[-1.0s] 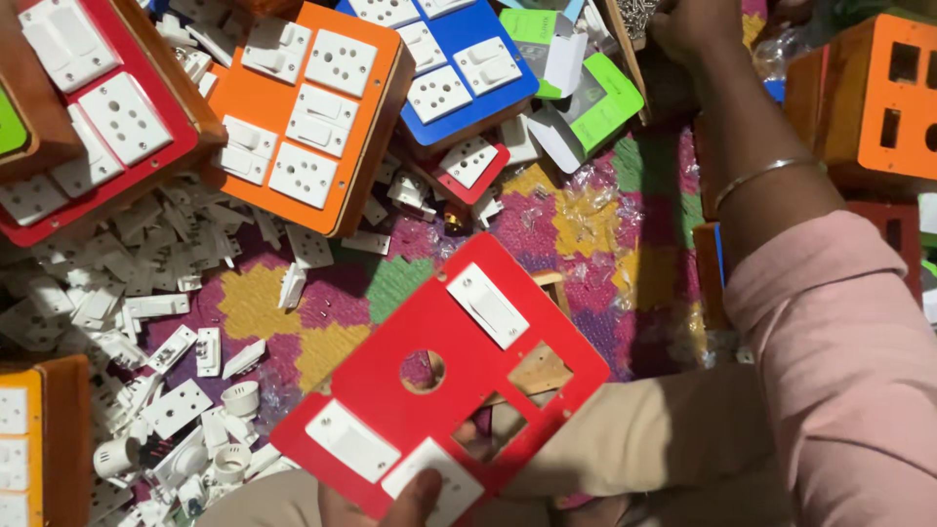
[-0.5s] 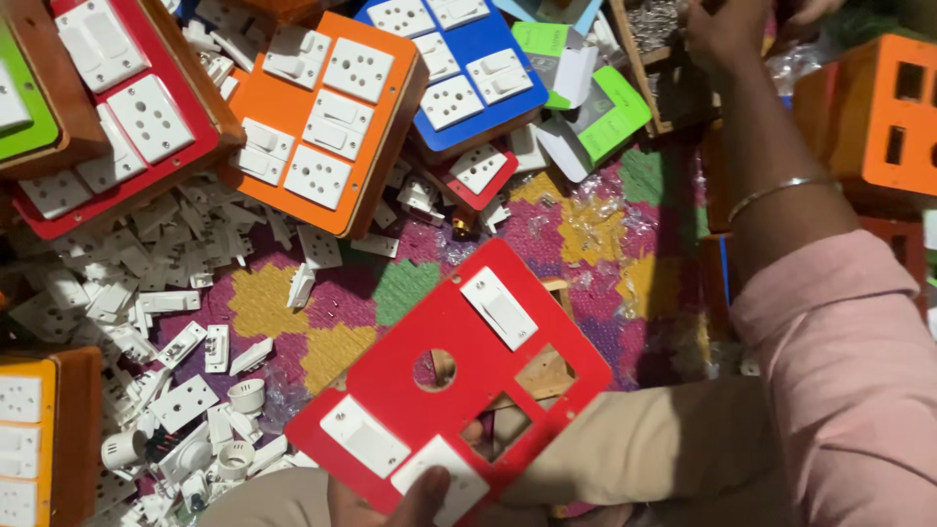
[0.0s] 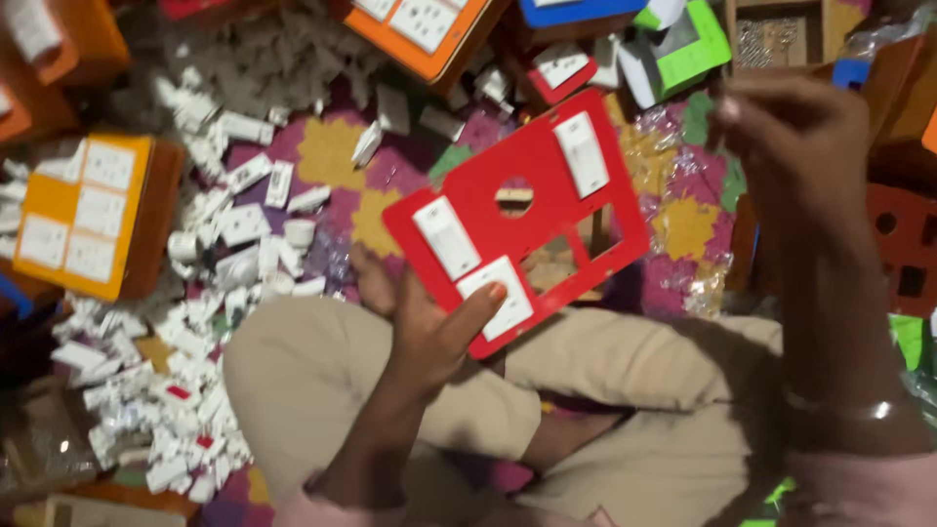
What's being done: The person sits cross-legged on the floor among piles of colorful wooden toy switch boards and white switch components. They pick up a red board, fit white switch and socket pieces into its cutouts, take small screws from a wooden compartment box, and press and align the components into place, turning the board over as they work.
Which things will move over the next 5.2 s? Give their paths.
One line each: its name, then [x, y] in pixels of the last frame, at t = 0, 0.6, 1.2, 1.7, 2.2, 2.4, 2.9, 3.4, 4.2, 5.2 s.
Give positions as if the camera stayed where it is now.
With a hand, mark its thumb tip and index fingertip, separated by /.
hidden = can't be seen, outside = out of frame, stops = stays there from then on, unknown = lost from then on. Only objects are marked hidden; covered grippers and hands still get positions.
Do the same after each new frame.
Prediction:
red switch board panel with white switches and socket: [518, 222] [572, 256] [586, 249] [612, 227] [502, 220] [464, 210] [448, 232] [462, 234] [509, 207] [548, 222]
left hand: [498, 291]/[487, 247] [541, 328]/[535, 282] [556, 320]/[561, 272] [568, 286]/[563, 230] [455, 277]/[435, 214] [420, 278]/[391, 212] [417, 246]/[382, 181] [421, 254]/[387, 189] [465, 270]/[435, 219] [526, 316]/[493, 248]
right hand: [728, 114]/[728, 113] [565, 332]/[563, 315] [554, 324]/[558, 304] [608, 269]/[652, 217] [692, 175]/[687, 158] [717, 118]/[723, 112] outside outside [703, 195]/[712, 184] [555, 359]/[556, 346]

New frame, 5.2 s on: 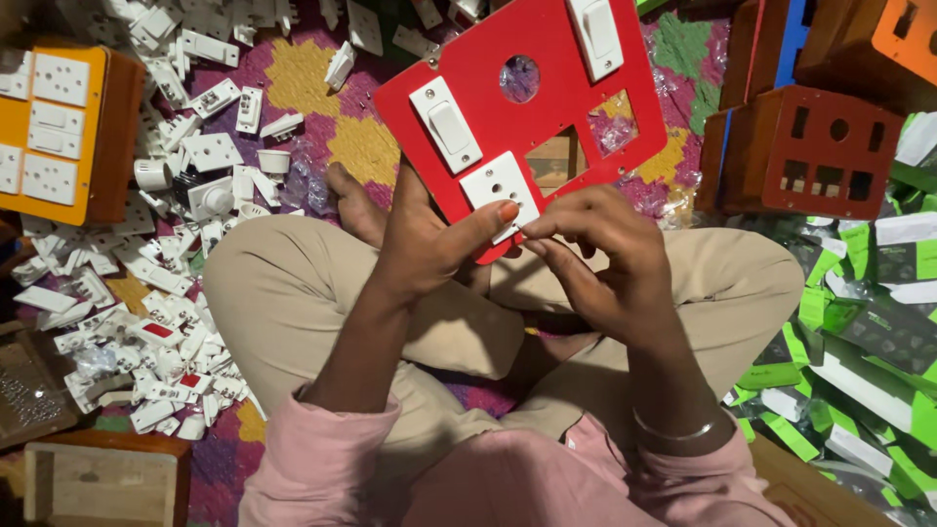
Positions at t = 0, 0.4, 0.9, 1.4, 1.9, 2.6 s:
red switch board panel with white switches and socket: [524, 111] [525, 109] [518, 107] [505, 104] [505, 104] [538, 122]
left hand: [506, 208]/[471, 145] [507, 206]/[475, 151] [505, 201]/[470, 145] [496, 192]/[461, 142] [491, 189]/[456, 141] [510, 211]/[479, 140]
right hand: [535, 244]/[535, 229] [525, 235]/[529, 218] [525, 234]/[520, 220] [511, 233]/[512, 211] [496, 242]/[510, 206] [677, 141]/[654, 139]

